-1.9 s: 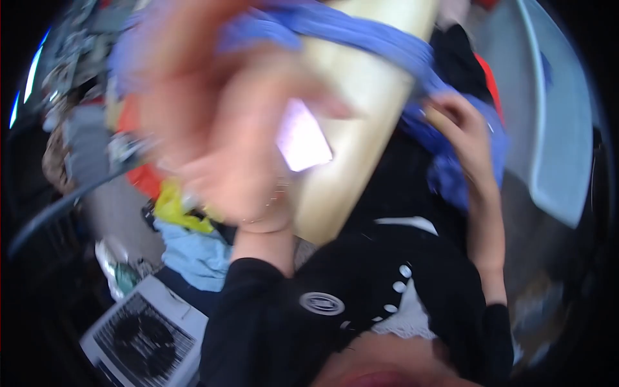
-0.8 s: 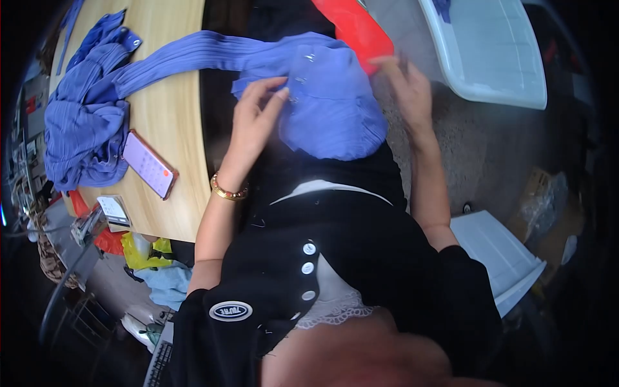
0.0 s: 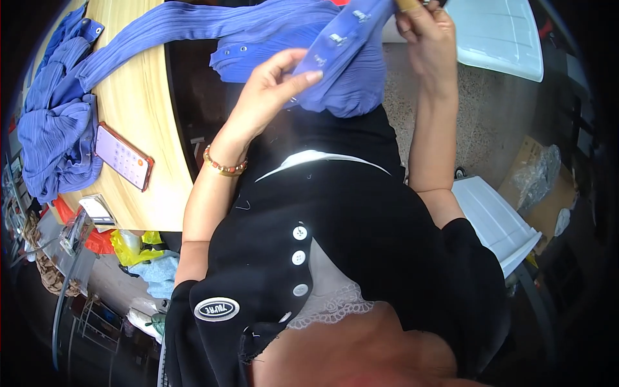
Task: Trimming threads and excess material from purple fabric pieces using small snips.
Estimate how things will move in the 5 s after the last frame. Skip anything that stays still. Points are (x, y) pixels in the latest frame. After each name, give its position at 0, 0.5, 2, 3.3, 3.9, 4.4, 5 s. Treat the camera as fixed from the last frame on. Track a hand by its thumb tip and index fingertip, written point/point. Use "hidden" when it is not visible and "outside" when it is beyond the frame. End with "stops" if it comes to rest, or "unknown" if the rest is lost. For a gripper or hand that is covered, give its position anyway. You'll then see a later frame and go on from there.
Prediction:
purple ribbed garment with metal hooks: (324, 53) (323, 55) (328, 70) (320, 69) (318, 70) (318, 69) (324, 70)
small black thread snips: (432, 4) (460, 20) (400, 36) (401, 38) (400, 37) (399, 36) (409, 37)
left hand: (319, 77)/(321, 58) (283, 74)/(291, 78) (308, 49)/(298, 38) (287, 52)/(282, 51) (294, 47)/(289, 44) stops
right hand: outside (440, 8)/(436, 9) (378, 40)/(375, 34) (379, 36)/(377, 37) (376, 35)/(375, 35) (377, 34)/(374, 34) (390, 29)/(388, 22)

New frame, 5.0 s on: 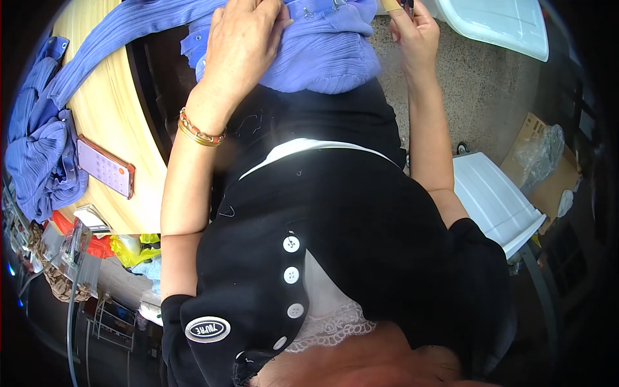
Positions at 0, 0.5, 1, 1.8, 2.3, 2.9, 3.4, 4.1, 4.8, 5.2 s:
purple ribbed garment with metal hooks: (309, 46) (299, 47) (309, 47) (291, 49) (291, 51) (272, 55) (267, 60) (275, 59) (278, 58) (265, 61)
small black thread snips: (407, 7) (405, 8) (376, 15) (372, 17) (330, 30) (300, 32) (280, 32) (302, 28) (309, 28) (284, 50)
left hand: (277, 26)/(269, 17) (253, 41)/(247, 35) (289, 20)/(275, 16) (237, 38)/(232, 35) (276, 38)/(274, 21) (244, 39)/(242, 31) (244, 32)/(243, 40) (252, 49)/(249, 35) (254, 51)/(248, 43) (243, 54)/(240, 47)
right hand: outside (378, 6)/outside (346, 20)/(344, 4) (342, 18)/(342, 5) (306, 37)/(305, 16) (280, 40)/(274, 9) (271, 42)/(266, 20) (290, 35)/(287, 10) (299, 38)/(296, 9) (281, 57)/(272, 31)

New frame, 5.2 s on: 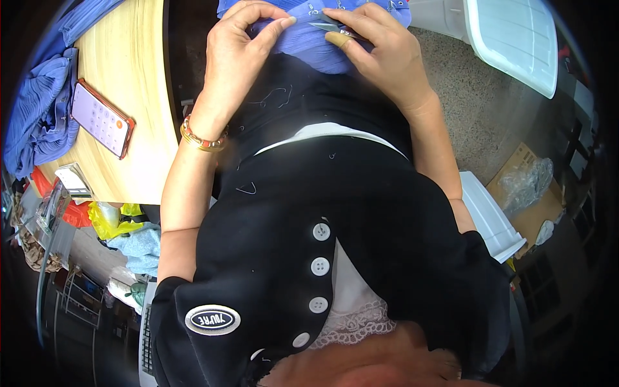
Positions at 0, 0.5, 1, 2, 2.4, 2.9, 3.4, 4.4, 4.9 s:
purple ribbed garment with metal hooks: (309, 37) (301, 34) (294, 36) (303, 36) (300, 37) (306, 35) (304, 41) (304, 36) (309, 26)
small black thread snips: (339, 30) (332, 29) (308, 18) (337, 25) (327, 32) (327, 32) (315, 34) (339, 38) (339, 37)
left hand: (285, 25)/(282, 18) (264, 17)/(268, 11) (264, 16)/(268, 9) (273, 37)/(273, 25) (270, 30)/(266, 24) (284, 33)/(274, 28) (282, 33)/(275, 23) (262, 20)/(270, 19) (267, 17)/(277, 16)
right hand: (333, 35)/(332, 8) (325, 38)/(324, 9) (309, 28)/(305, 6) (327, 33)/(328, 10) (313, 35)/(311, 11) (321, 40)/(319, 17) (313, 44)/(313, 19) (330, 47)/(328, 17) (327, 51)/(324, 18)

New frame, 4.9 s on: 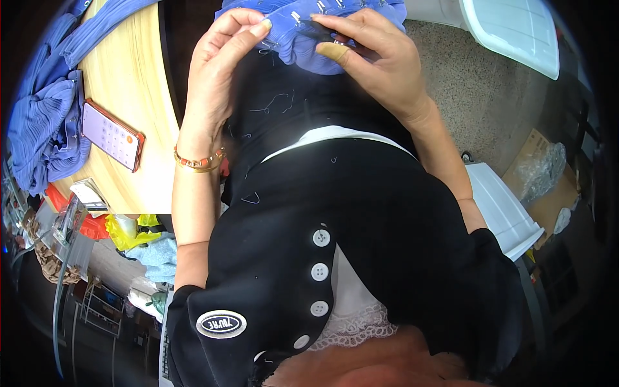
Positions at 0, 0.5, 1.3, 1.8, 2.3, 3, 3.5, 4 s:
purple ribbed garment with metal hooks: (300, 31) (304, 31) (303, 35) (296, 45) (313, 31) (306, 39) (304, 39) (312, 37)
small black thread snips: (331, 38) (347, 31) (351, 24) (335, 21) (328, 64) (327, 41) (325, 45) (319, 46)
left hand: (258, 27)/(268, 24) (266, 26)/(275, 20) (275, 21)/(280, 17) (283, 22)/(285, 26) (277, 23)/(278, 27) (282, 23)/(282, 28) (286, 21)/(283, 30) (294, 24)/(289, 33)
right hand: (321, 53)/(314, 21) (310, 45)/(313, 18) (308, 50)/(315, 24) (305, 50)/(308, 39) (306, 88)/(308, 75) (322, 59)/(311, 34) (326, 59)/(310, 31) (320, 57)/(302, 33)

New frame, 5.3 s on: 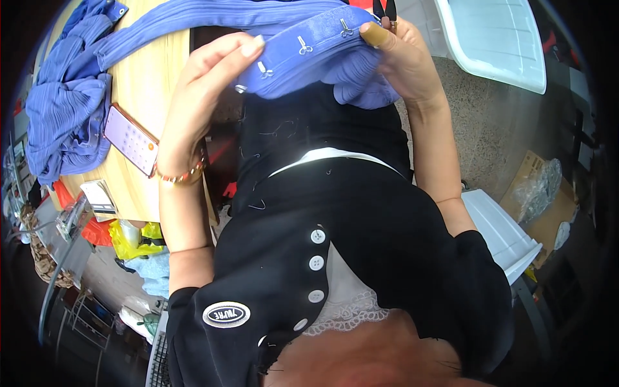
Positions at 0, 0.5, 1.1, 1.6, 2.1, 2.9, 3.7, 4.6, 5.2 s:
purple ribbed garment with metal hooks: (319, 53) (327, 65) (330, 62) (327, 64) (307, 68) (293, 80) (295, 84) (295, 83) (303, 83)
small black thread snips: (385, 15) (375, 26) (364, 29) (378, 36) (337, 63) (325, 82) (312, 97) (311, 94) (338, 77)
left hand: (251, 46)/(264, 53) (303, 76)/(303, 34) (317, 66)/(319, 45) (295, 57)/(295, 47) (278, 53)/(281, 42) (262, 79)/(279, 75) (275, 88)/(283, 82) (274, 85)/(282, 79) (286, 73)/(294, 66)
right hand: (369, 31)/(352, 29) (362, 31)/(348, 33) (355, 39)/(350, 47) (346, 38)/(348, 9) (328, 80)/(326, 56) (320, 96)/(312, 72) (313, 110)/(299, 86) (317, 109)/(305, 85) (316, 90)/(309, 75)

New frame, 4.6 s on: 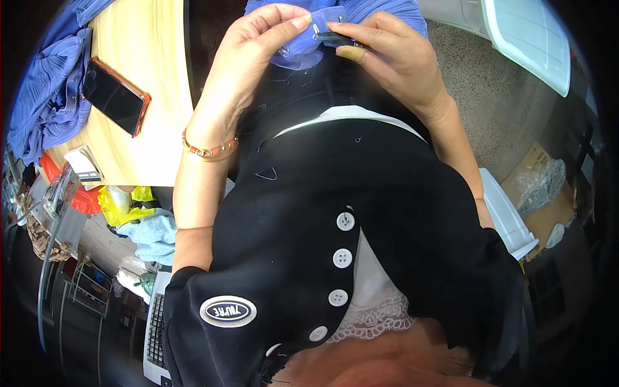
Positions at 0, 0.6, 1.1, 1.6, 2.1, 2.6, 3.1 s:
purple ribbed garment with metal hooks: (319, 24) (329, 24) (339, 7) (334, 7) (329, 9) (327, 11) (329, 14)
small black thread snips: (339, 39) (374, 24) (412, 6) (380, 21) (369, 18) (364, 13) (369, 9)
left hand: (292, 24)/(302, 18) (309, 10)/(319, 5) (313, 25)/(319, 12) (297, 8)/(312, 1) outside outside (285, 0)/outside
right hand: (344, 56)/(332, 27) (344, 35)/(336, 16) (372, 7)/(372, 3) (370, 36)/outside (360, 38)/outside (357, 32)/outside (360, 30)/outside

